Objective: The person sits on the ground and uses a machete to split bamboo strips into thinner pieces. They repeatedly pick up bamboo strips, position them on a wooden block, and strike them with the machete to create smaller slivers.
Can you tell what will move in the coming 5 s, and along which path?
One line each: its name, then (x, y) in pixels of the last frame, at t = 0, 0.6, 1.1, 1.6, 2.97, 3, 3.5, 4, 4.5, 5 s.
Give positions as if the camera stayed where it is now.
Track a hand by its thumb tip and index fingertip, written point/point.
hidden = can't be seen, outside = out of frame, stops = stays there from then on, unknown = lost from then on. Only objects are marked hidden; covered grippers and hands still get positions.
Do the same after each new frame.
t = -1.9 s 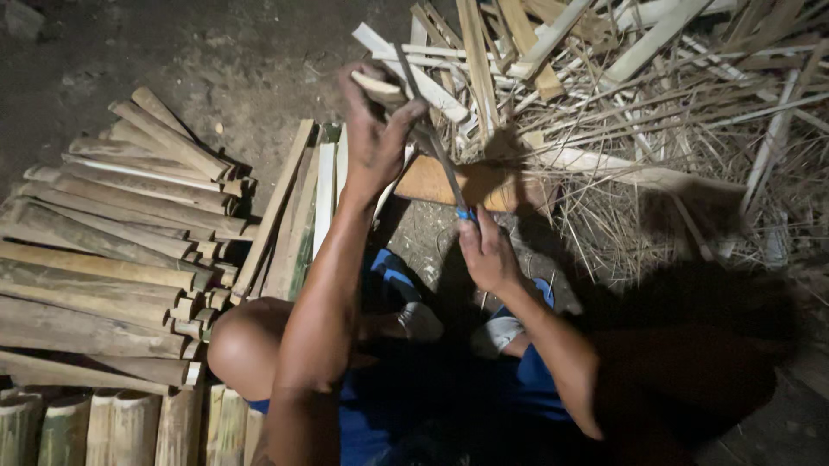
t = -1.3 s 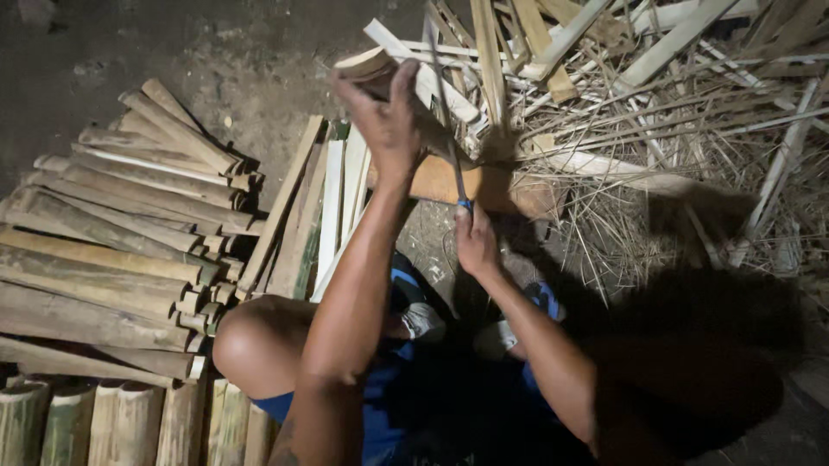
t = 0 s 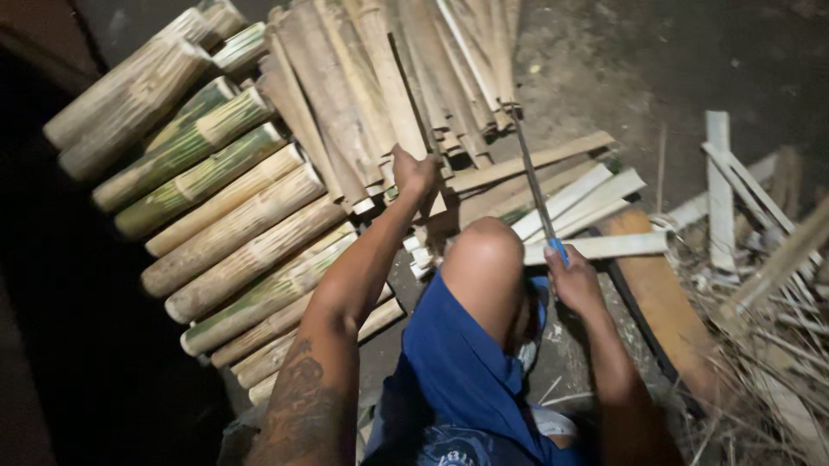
machete with blue handle: (538, 201) (556, 200) (710, 237) outside outside outside outside outside (743, 316) (712, 326)
pale bamboo slat: (402, 110) (386, 97) stops
tan bamboo slat: hidden (511, 209) (600, 186) outside outside outside outside outside (759, 324) outside
left hand: (430, 156)/(402, 148) (518, 208)/(514, 199) (591, 208)/(582, 196) outside outside outside outside outside outside/(808, 238) outside
right hand: (547, 248)/(550, 257) (563, 243)/(570, 248) (677, 299)/(678, 303) outside outside outside outside outside (732, 378)/(751, 373) (677, 356)/(710, 351)

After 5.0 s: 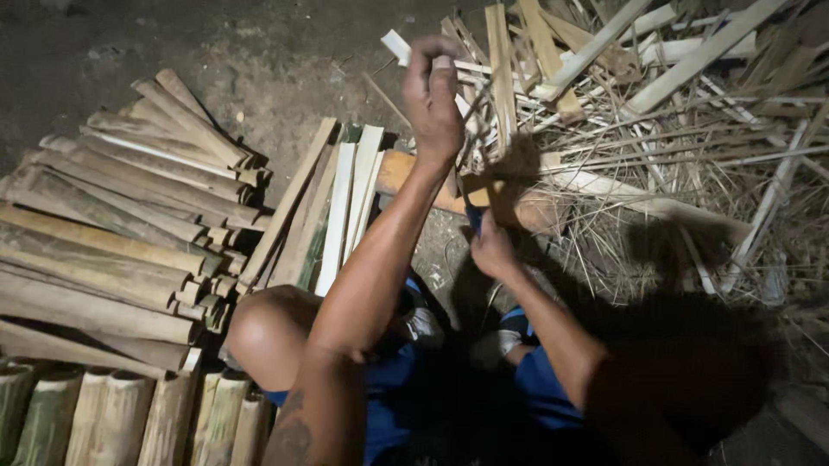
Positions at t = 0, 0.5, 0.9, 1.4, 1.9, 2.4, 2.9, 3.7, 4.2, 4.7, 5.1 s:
machete with blue handle: (464, 192) (463, 192) (465, 208) (462, 204) (463, 186) (453, 172) (440, 177) (444, 155) (444, 163) (463, 222) (485, 218)
tan bamboo slat: (447, 123) (451, 107) (446, 107) (434, 105) (443, 162) (439, 168) (429, 168) (437, 151) (435, 155) (442, 242) (428, 132)
left hand: (447, 65)/(456, 53) (468, 78)/(450, 39) (467, 78)/(452, 37) (439, 61)/(430, 35) (445, 124)/(436, 117) (434, 135)/(430, 134) (407, 119)/(405, 112) (428, 117)/(419, 116) (440, 135)/(430, 132) (427, 190)/(411, 189) (443, 157)/(454, 131)
right hand: (469, 228)/(479, 206) (471, 220)/(480, 206) (465, 228)/(476, 224) (470, 250)/(480, 240) (489, 251)/(484, 253) (480, 242)/(480, 247) (455, 238)/(466, 223) (470, 232)/(467, 237) (479, 257)/(479, 248) (478, 260)/(477, 271) (491, 255)/(492, 276)

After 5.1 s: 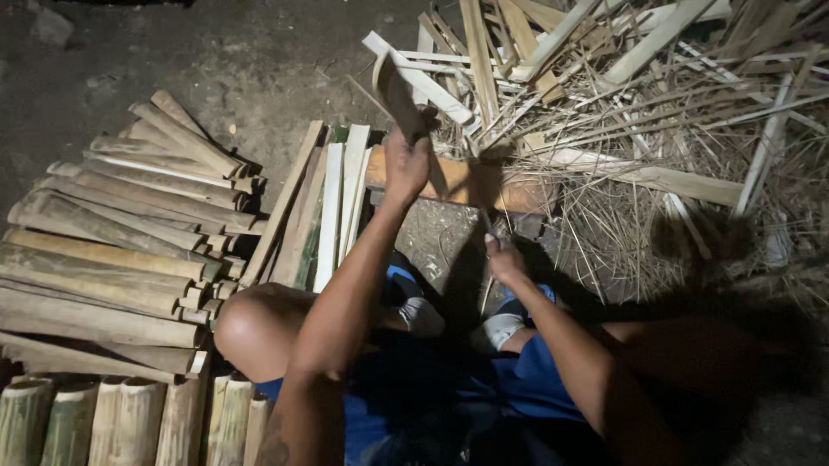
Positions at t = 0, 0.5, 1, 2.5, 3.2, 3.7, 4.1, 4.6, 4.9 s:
machete with blue handle: (479, 201) (431, 179) (440, 170) (463, 191) (298, 226) (296, 221) (323, 198) (396, 148) (488, 118)
tan bamboo slat: (407, 116) (402, 153) (402, 138) (347, 96) (162, 243) (113, 254) stops
green-skinned bamboo slat: hidden hidden hidden hidden hidden (305, 267) (315, 270) (254, 133) (375, 81)
left hand: (423, 139)/(431, 113) (362, 113)/(389, 118) (369, 104)/(388, 122) (385, 111)/(364, 98) (228, 255)/(204, 268) (277, 241)/(265, 234) (313, 235)/(306, 229) (288, 151)/(261, 145) (400, 98)/(361, 55)
right hand: (487, 237)/(492, 257) (452, 227)/(459, 219) (465, 226)/(468, 226) (471, 215)/(471, 230) (339, 243)/(354, 251) (332, 244)/(347, 244) (363, 236)/(374, 238) (422, 205)/(429, 211) (508, 199)/(510, 176)

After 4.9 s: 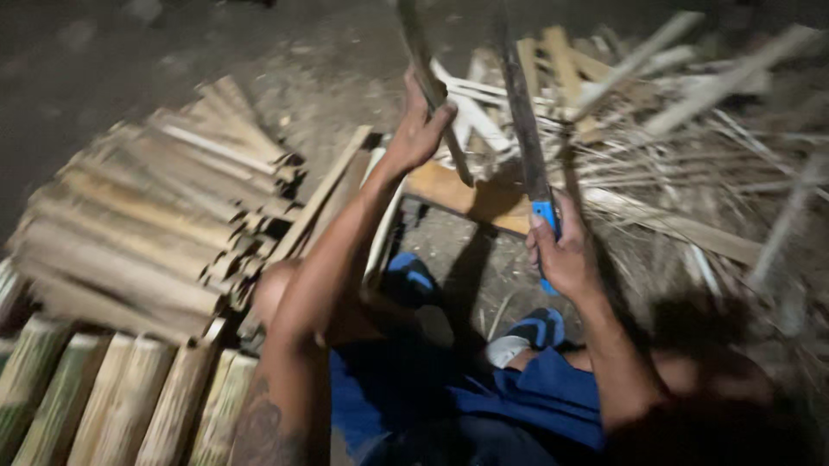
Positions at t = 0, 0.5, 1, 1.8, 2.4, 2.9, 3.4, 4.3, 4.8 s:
machete with blue handle: (528, 142) (573, 146) (585, 144) (587, 103) (528, 128) (489, 176) (488, 187) (470, 200) (462, 196)
green-skinned bamboo slat: (434, 91) (565, 182) (570, 184) (588, 145) (540, 145) (544, 159) (579, 163) (431, 73) (455, 64)
thin bamboo offcut: hidden hidden hidden hidden hidden hidden hidden (498, 85) (532, 90)
left hand: (448, 112)/(421, 68) (552, 214)/(557, 150) (556, 215)/(560, 152) (504, 197)/(518, 132) (532, 83)/(520, 68) (484, 79)/(460, 70) (473, 112)/(470, 102) (370, 23)/(377, 22) (422, 5)/(438, 0)
right hand: (535, 220)/(539, 199) (572, 244)/(584, 209) (582, 248)/(602, 212) (596, 206)/(616, 180) (558, 173)/(577, 171) (556, 181)/(564, 167) (512, 210)/(511, 176) (456, 241)/(457, 236) (450, 237)/(459, 238)

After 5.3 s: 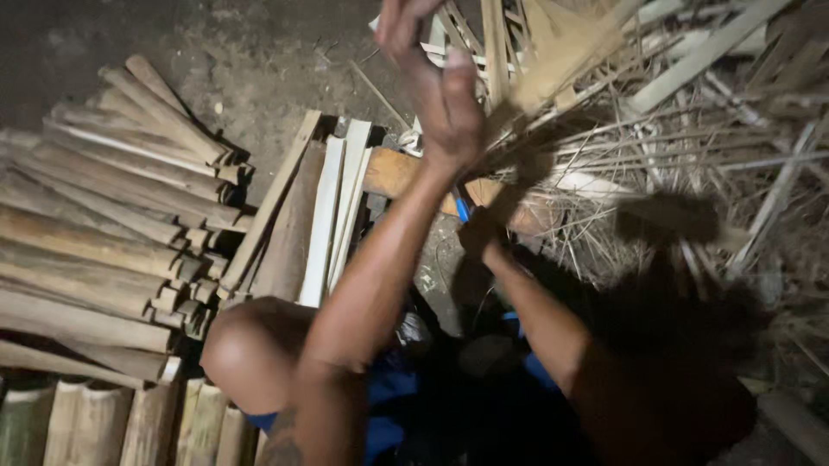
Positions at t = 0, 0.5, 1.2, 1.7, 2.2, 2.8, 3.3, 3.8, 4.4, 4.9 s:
machete with blue handle: (456, 192) (459, 184) (468, 190) (480, 184) (451, 189) (453, 180) (469, 200) (461, 227) (423, 173) (464, 201)
green-skinned bamboo slat: (434, 97) (409, 100) (411, 114) (387, 175) (429, 192) (430, 196) (403, 183) (410, 181) (418, 167) (388, 112)
thin bamboo offcut: (551, 71) (510, 75) (522, 89) (536, 105) stops
left hand: (460, 60)/(433, 9) (400, 72)/(378, 22) (379, 54)/(364, 19) (332, 120)/(315, 104) (425, 171)/(411, 163) (413, 155)/(407, 146) (348, 178)/(341, 125) (413, 143)/(393, 137) (395, 119)/(375, 121) (360, 72)/(281, 45)
right hand: (471, 209)/(478, 181) (466, 207)/(480, 204) (495, 239)/(499, 225) (503, 256)/(514, 240) (483, 275)/(473, 279) (479, 259)/(478, 257) (477, 241)/(480, 250) (463, 250)/(466, 257) (447, 236)/(451, 233) (469, 230)/(477, 228)

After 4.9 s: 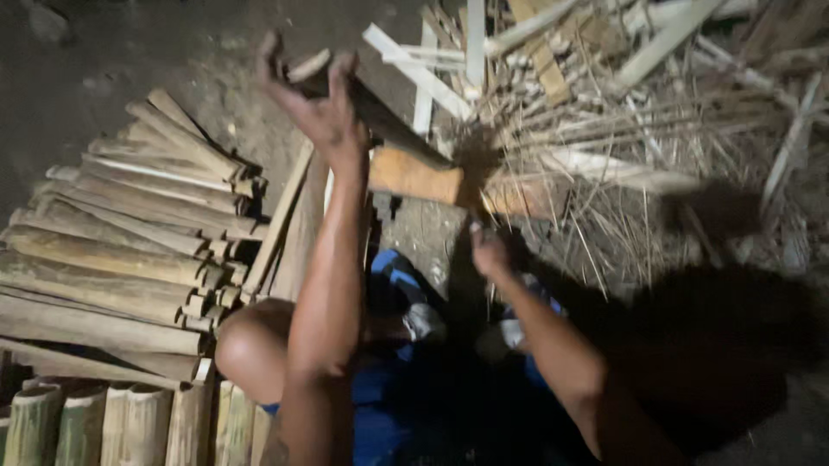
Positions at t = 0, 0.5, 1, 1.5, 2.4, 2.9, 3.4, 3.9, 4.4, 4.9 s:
machete with blue handle: (469, 201) (638, 184) (542, 189) (450, 200) (478, 213) (451, 165) (451, 150) (481, 195) (378, 219) (317, 244)
green-skinned bamboo slat: (376, 114) (397, 99) (435, 125) (406, 175) (426, 180) (424, 142) (414, 130) (333, 90) (216, 199) (108, 286)
thin bamboo offcut: (475, 45) (444, 53) (428, 73) stops
left hand: (349, 82)/(280, 65) (414, 138)/(391, 113) (456, 145)/(445, 133) (347, 131)/(363, 131) (376, 132)/(400, 103) (430, 120)/(382, 97) (402, 90)/(344, 84) (402, 128)/(382, 121) (281, 234)/(255, 241) (183, 281)/(158, 305)
right hand: (475, 227)/(484, 225) (613, 214)/(619, 224) (542, 242)/(537, 246) (466, 244)/(466, 248) (495, 245)/(494, 253) (479, 236)/(476, 242) (475, 223)/(476, 223) (492, 235)/(493, 256) (413, 247)/(421, 261) (356, 259)/(370, 258)

